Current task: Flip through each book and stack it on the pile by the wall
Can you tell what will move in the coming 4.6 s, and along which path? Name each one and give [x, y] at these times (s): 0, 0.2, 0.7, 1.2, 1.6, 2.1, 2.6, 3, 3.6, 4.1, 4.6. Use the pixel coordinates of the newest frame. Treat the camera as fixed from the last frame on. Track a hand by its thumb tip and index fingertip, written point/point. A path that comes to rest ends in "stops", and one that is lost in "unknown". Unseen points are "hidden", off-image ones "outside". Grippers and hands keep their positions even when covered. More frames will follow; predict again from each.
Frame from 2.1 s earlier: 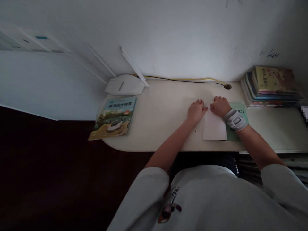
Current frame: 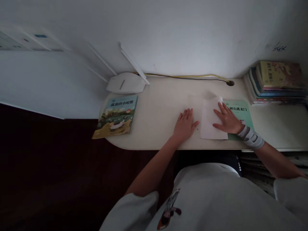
green picture book: [226, 119] [226, 119] [226, 119] [224, 119] [224, 119] [224, 120] [224, 119] [223, 119] [222, 127] [227, 118] [225, 117]
left hand: [197, 121]/[192, 110] [197, 122]/[191, 110] [228, 139]/[234, 130] [223, 137]/[227, 130] [220, 137]/[224, 127] [221, 143]/[218, 125] [185, 122]/[177, 111] [184, 115]/[183, 116] [191, 117]/[189, 123] [228, 122]/[228, 107] [216, 116]/[212, 104]
right hand: [213, 125]/[212, 110] [212, 125]/[212, 110] [222, 100]/[221, 94] [212, 102]/[212, 95] [208, 105]/[211, 97] [208, 110]/[209, 99] [212, 130]/[213, 109] [209, 130]/[209, 113] [233, 139]/[225, 120] [265, 112]/[261, 103] [236, 121]/[241, 111]

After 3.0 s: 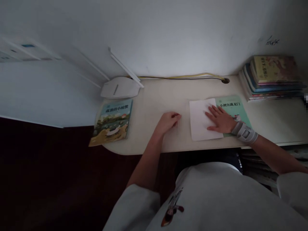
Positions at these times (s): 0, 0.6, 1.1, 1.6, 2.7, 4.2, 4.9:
green picture book: [219, 117] [219, 126] [224, 117] [222, 115] [214, 115] [212, 116] [214, 113]
left hand: [180, 116]/[179, 117] [186, 118]/[185, 125] [225, 121]/[224, 105] [213, 115]/[208, 103] [191, 102]/[193, 102] [197, 111]/[189, 103] [195, 103]/[195, 99]
right hand: [207, 130]/[205, 113] [231, 138]/[221, 118] [261, 108]/[257, 99] [233, 119]/[238, 108] [228, 99]/[228, 97] [227, 106]/[232, 100] [229, 100]/[228, 97]

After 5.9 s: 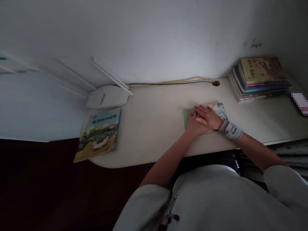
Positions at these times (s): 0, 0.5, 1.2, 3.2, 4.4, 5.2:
green picture book: [206, 118] [206, 120] [211, 105] [258, 69] stops
clear plastic book cover: hidden hidden hidden hidden [185, 114] [200, 123]
left hand: [211, 122]/[207, 108] [195, 112]/[189, 108] [195, 113]/[193, 111] [244, 70]/[236, 62] [175, 125]/[179, 128] [195, 132]/[189, 118]
right hand: [197, 119]/[195, 109] [215, 109]/[214, 103] [225, 101]/[222, 101] [270, 61]/[270, 62] [193, 124]/[191, 115] [211, 129]/[212, 118]

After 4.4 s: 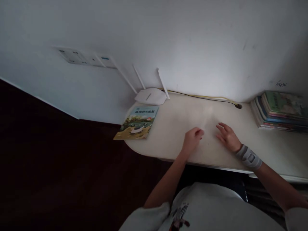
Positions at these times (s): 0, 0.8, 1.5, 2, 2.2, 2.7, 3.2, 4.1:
blue and yellow picture book: [138, 123] [138, 123] [137, 123] [133, 116] [150, 119] [212, 129] [211, 128] [214, 133]
clear plastic book cover: [209, 125] [219, 136] [223, 137] [224, 138] [223, 137] [237, 136] [237, 136] [246, 134]
left hand: [202, 131]/[203, 135] [216, 143]/[211, 129] [160, 121]/[150, 114] [139, 112]/[136, 114] unknown
right hand: [216, 136]/[215, 127] [232, 144]/[233, 134] [241, 152]/[240, 142] [223, 157]/[222, 145] [223, 157]/[222, 145] [227, 151]/[232, 133] [220, 153]/[221, 142] [244, 149]/[242, 140]

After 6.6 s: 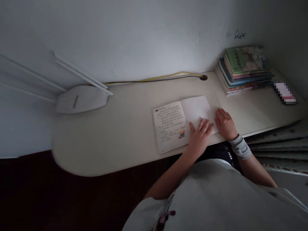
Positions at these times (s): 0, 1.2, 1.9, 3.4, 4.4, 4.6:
blue and yellow picture book: [185, 124] [189, 119] [196, 120] [185, 110] [194, 110] [182, 116]
clear plastic book cover: [216, 109] [220, 114] hidden hidden hidden hidden
left hand: [207, 133]/[213, 126] [169, 128]/[162, 117] [171, 128]/[166, 122] [178, 139]/[167, 128] [159, 120]/[153, 107] [165, 124]/[165, 116]
right hand: [216, 118]/[214, 112] [183, 136]/[181, 119] [190, 135]/[188, 118] [179, 142]/[177, 122] [208, 96]/[211, 98] [198, 100]/[191, 98]

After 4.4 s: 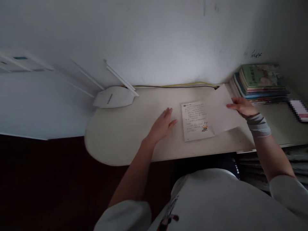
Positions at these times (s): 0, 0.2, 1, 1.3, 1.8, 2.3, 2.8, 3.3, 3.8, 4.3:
blue and yellow picture book: [208, 116] [197, 120] [195, 120] [196, 120] [208, 118] [228, 115] [213, 119] [213, 121] [214, 118] [220, 119]
left hand: [175, 122]/[171, 110] [180, 126]/[180, 119] [178, 129]/[176, 120] [178, 129]/[176, 120] [177, 130]/[178, 121] [180, 129]/[181, 123] [200, 137]/[201, 128] [198, 138]/[200, 130] [190, 122]/[194, 119] [201, 129]/[190, 117]
right hand: [223, 105]/[224, 107] [214, 108]/[206, 105] [179, 125]/[178, 122] [181, 123]/[180, 123] [216, 106]/[214, 110] [232, 114]/[228, 114] [207, 140]/[205, 119] [209, 139]/[209, 123] [195, 121]/[191, 106] [201, 124]/[199, 111]

